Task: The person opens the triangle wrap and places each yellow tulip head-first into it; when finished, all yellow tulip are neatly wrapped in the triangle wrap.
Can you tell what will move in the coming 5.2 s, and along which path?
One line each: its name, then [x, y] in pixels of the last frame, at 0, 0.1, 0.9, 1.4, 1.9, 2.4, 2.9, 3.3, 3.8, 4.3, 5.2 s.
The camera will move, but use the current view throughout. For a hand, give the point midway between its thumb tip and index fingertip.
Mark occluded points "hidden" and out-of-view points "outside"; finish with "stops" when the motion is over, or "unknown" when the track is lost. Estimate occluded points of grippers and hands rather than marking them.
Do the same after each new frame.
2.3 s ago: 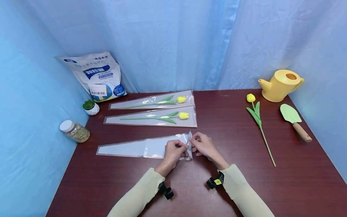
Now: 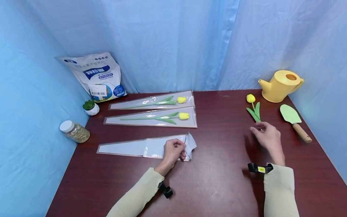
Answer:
yellow tulip with green stem: [260, 124] [260, 124] [261, 128] [259, 128] [254, 128] [252, 126] [252, 127] [253, 131] [248, 133] [239, 134] [229, 134]
right hand: [254, 125] [259, 126] [264, 134] [261, 136] [252, 134] [249, 131] [247, 131] [245, 133] [238, 134] [228, 134] [219, 134]

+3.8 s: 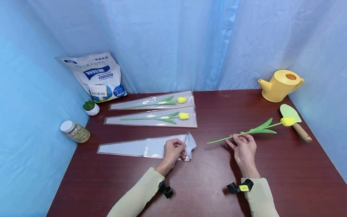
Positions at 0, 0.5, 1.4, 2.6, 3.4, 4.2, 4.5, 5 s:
yellow tulip with green stem: [248, 133] [239, 134] [229, 133] [211, 134] [201, 134] [193, 138] [191, 138] [187, 139]
left hand: [189, 145] [189, 145] [192, 141] [192, 138] stops
right hand: [238, 133] [229, 134] [219, 134] [213, 130] [212, 131] [210, 131] [213, 130] [211, 132]

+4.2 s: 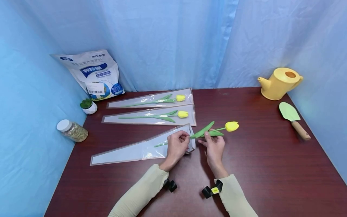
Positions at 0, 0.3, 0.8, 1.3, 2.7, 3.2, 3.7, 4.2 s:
clear triangular flower wrap: [147, 149] [147, 149] [147, 149] [148, 149] [148, 148] [148, 148] [153, 146] [161, 141]
yellow tulip with green stem: [192, 137] [190, 137] [186, 138] [185, 138] [175, 140] [171, 141] [174, 140] [181, 137]
left hand: [192, 136] [192, 136] [192, 136] [192, 136] [193, 136] [194, 136] [196, 136] [180, 138]
right hand: [209, 130] [212, 128] [210, 131] [213, 132] [205, 133] [201, 134] [204, 132] [210, 131]

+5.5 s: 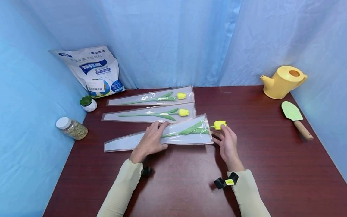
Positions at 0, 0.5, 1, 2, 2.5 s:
clear triangular flower wrap: [163, 136] [163, 136] [163, 135] [163, 134] [154, 136]
yellow tulip with green stem: [181, 133] [176, 134] [169, 135] [160, 138] [153, 139]
right hand: [221, 124] [219, 124] [215, 123] [207, 126] [203, 135]

